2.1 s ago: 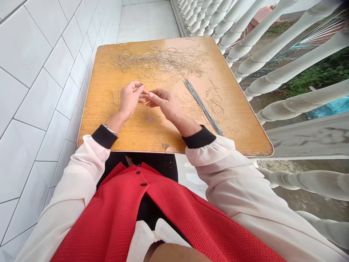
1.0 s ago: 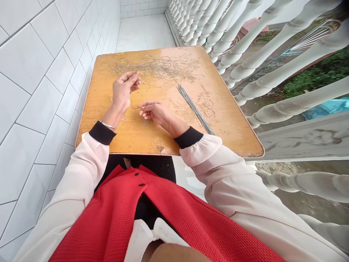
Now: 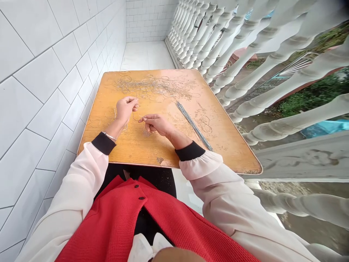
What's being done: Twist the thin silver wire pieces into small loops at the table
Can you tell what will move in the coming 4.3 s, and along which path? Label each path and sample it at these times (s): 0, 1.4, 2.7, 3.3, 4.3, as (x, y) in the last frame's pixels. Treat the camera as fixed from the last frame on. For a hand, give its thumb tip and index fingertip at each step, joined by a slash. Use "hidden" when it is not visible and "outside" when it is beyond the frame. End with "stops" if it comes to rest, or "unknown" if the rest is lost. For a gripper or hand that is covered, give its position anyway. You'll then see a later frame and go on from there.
thin curved silver wire: (137, 116) (144, 115) stops
left hand: (137, 99)/(138, 102) (144, 111)/(143, 114) (141, 111)/(142, 114) (140, 110)/(140, 114) (145, 112)/(142, 115)
right hand: (141, 120)/(141, 124) (145, 116)/(144, 120) (150, 112)/(149, 116) (148, 115)/(148, 115) (144, 114)/(143, 117)

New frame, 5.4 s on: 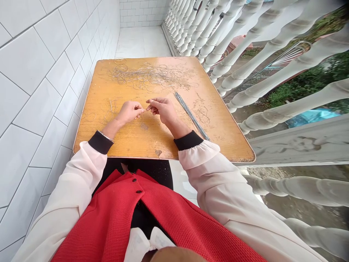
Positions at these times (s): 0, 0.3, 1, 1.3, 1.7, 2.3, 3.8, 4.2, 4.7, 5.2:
thin curved silver wire: (147, 109) (148, 109) (150, 109) (142, 107) (142, 106) (138, 107) (132, 111) (132, 111) (136, 110) (140, 110)
left hand: (143, 111)/(142, 114) (144, 112)/(141, 114) (145, 109)/(140, 115) (140, 99)/(139, 101) (139, 98)/(140, 101) (133, 97)/(135, 99) (131, 88)/(132, 95) (131, 88)/(131, 96) (135, 91)/(136, 99) (137, 94)/(137, 101)
right hand: (148, 102)/(147, 103) (150, 103)/(148, 105) (152, 105)/(149, 106) (147, 108)/(145, 112) (147, 108)/(145, 115) (141, 110)/(139, 113) (137, 112)/(138, 114) (140, 112)/(140, 112) (141, 107)/(140, 109) (142, 111)/(140, 111)

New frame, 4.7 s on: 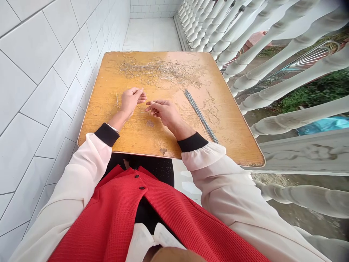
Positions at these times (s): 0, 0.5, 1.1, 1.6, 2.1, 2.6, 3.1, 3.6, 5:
thin curved silver wire: (143, 106) (147, 106) (145, 107) (144, 112) (155, 113) (155, 106) (145, 104) (143, 105) (147, 102)
left hand: (143, 86)/(143, 94) (145, 89)/(144, 97) (146, 87)/(144, 103) (147, 87)/(143, 105) (163, 104)/(153, 115) (158, 103)/(154, 109) (147, 88)/(144, 97) (143, 91)/(141, 97) (147, 92)/(146, 99)
right hand: (148, 103)/(147, 105) (149, 107)/(147, 107) (146, 109)/(146, 111) (143, 107)/(145, 111) (154, 92)/(157, 98) (157, 89)/(156, 96) (144, 105)/(146, 107) (141, 112)/(143, 108) (152, 102)/(150, 105)

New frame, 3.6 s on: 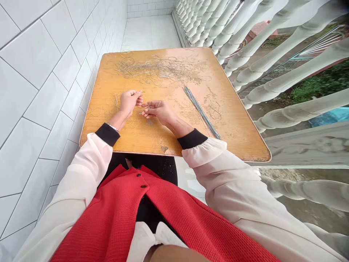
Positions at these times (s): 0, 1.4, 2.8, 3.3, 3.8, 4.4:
thin curved silver wire: (142, 105) (146, 101) (139, 112) (127, 117) stops
left hand: (141, 90)/(140, 97) (146, 91)/(145, 98) (144, 111)/(145, 106) (135, 108)/(136, 106) (133, 105)/(135, 104) (143, 120)/(143, 124)
right hand: (141, 112)/(142, 107) (151, 100)/(150, 104) (158, 112)/(157, 111) (155, 110)/(153, 109) (152, 111)/(153, 112) (152, 111)/(151, 112)

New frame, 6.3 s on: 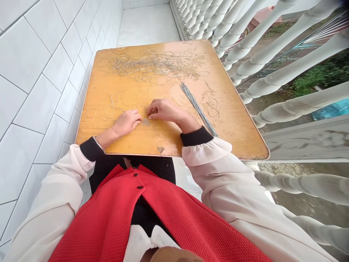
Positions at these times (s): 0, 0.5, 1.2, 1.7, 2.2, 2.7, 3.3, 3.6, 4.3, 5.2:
thin silver wire strand: hidden hidden hidden (151, 76) (176, 41) (181, 38) (146, 80) (156, 76) (130, 87) (131, 89)
left hand: (138, 121)/(140, 123) (125, 90)/(127, 87) (124, 96)/(127, 92) (109, 86)/(111, 83) (107, 84)/(107, 82) (101, 81)/(101, 76) (127, 82)/(127, 83) (123, 95)/(123, 94) (127, 89)/(127, 92) unknown
right hand: (150, 118)/(148, 117) (167, 85)/(164, 85) (157, 79)/(151, 83) (155, 80)/(152, 82) (179, 37)/(173, 39) (181, 36)/(181, 33) (148, 74)/(151, 80) (156, 75)/(155, 78) (132, 86)/(131, 91) (134, 88)/(129, 92)

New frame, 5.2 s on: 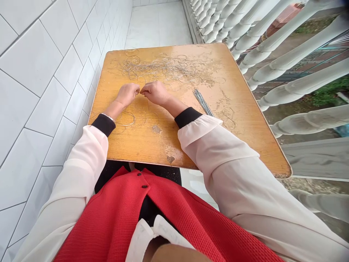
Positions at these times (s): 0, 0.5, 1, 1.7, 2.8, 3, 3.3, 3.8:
thin silver wire strand: (140, 92) (147, 87) hidden hidden hidden hidden hidden hidden
thin silver wire strand: hidden hidden hidden (183, 53) (160, 89) (160, 87) (171, 90) (174, 96)
right hand: (143, 91)/(137, 95) (150, 87)/(146, 89) (170, 81)/(171, 79) (177, 50)/(183, 53) (168, 98)/(167, 98) (179, 92)/(182, 91) (202, 77)/(206, 79) (198, 70)/(199, 74)

